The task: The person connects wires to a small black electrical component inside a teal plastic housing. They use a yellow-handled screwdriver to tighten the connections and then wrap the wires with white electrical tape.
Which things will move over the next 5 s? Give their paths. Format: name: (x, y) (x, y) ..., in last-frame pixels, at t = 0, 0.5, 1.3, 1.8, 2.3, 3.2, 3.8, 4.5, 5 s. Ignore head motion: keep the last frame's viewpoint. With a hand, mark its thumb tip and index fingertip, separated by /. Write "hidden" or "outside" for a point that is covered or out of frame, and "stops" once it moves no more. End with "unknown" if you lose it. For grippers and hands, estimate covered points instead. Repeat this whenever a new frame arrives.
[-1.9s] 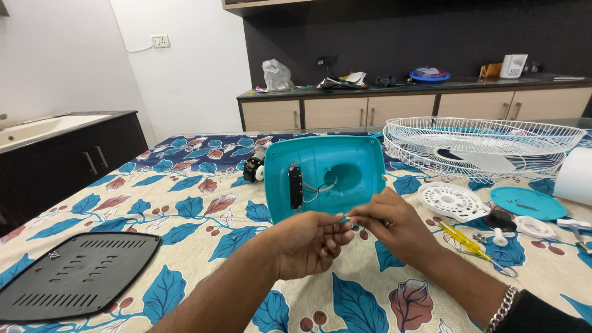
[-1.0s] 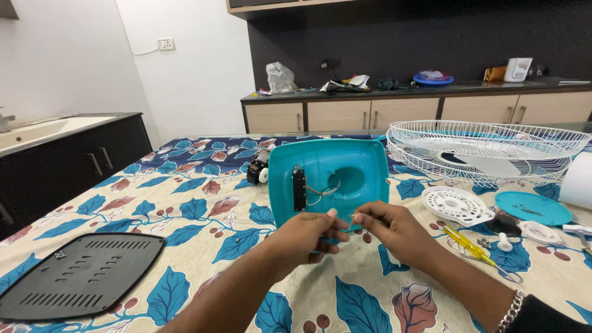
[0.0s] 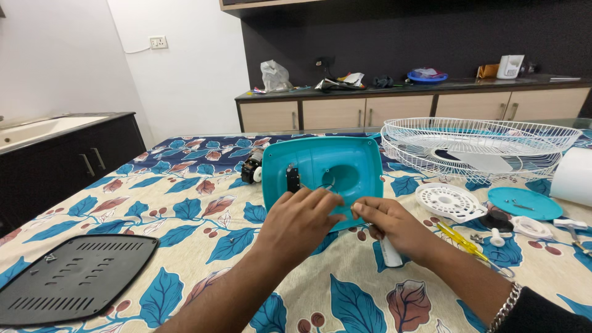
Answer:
white cylindrical capacitor with wire leads: (390, 252) (394, 256) (400, 263) (391, 249) (387, 244) (349, 238) stops
thin grey fan wires: (326, 186) (326, 186) (326, 186) (326, 186) (326, 186) (308, 189) stops
left hand: (338, 218)/(336, 206) (336, 198)/(349, 230) (341, 226)/(343, 226) (335, 196)/(339, 167) (335, 200)/(326, 179) (313, 196)/(319, 193) (315, 202)/(311, 190) (322, 206)/(319, 190) (321, 205)/(323, 200)
right hand: (359, 206)/(354, 223) (356, 220)/(352, 213) (354, 227)/(352, 243) (365, 199)/(354, 208) (366, 198)/(358, 195) (326, 198)/(322, 195) (328, 205)/(325, 201) (332, 207)/(331, 201) (331, 207)/(329, 204)

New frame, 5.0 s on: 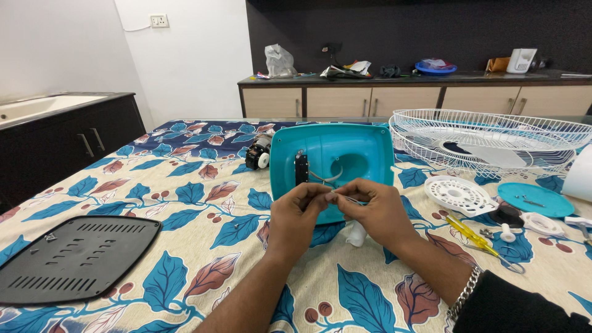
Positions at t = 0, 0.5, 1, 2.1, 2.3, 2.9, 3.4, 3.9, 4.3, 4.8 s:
white cylindrical capacitor with wire leads: (356, 234) (356, 234) (354, 234) (360, 238) (365, 237) (367, 233) stops
thin grey fan wires: (326, 181) (326, 182) (325, 181) (324, 181) (327, 181) (336, 179) (336, 179) (338, 180) (334, 181) hidden
left hand: (327, 196)/(329, 191) (323, 196)/(328, 192) (325, 197)/(328, 193) (315, 182)/(313, 170) (314, 186)/(317, 180) (326, 187)/(334, 186) (325, 187)/(332, 184) (330, 190)/(327, 188) (328, 188)/(324, 185) (331, 185)/(333, 181)

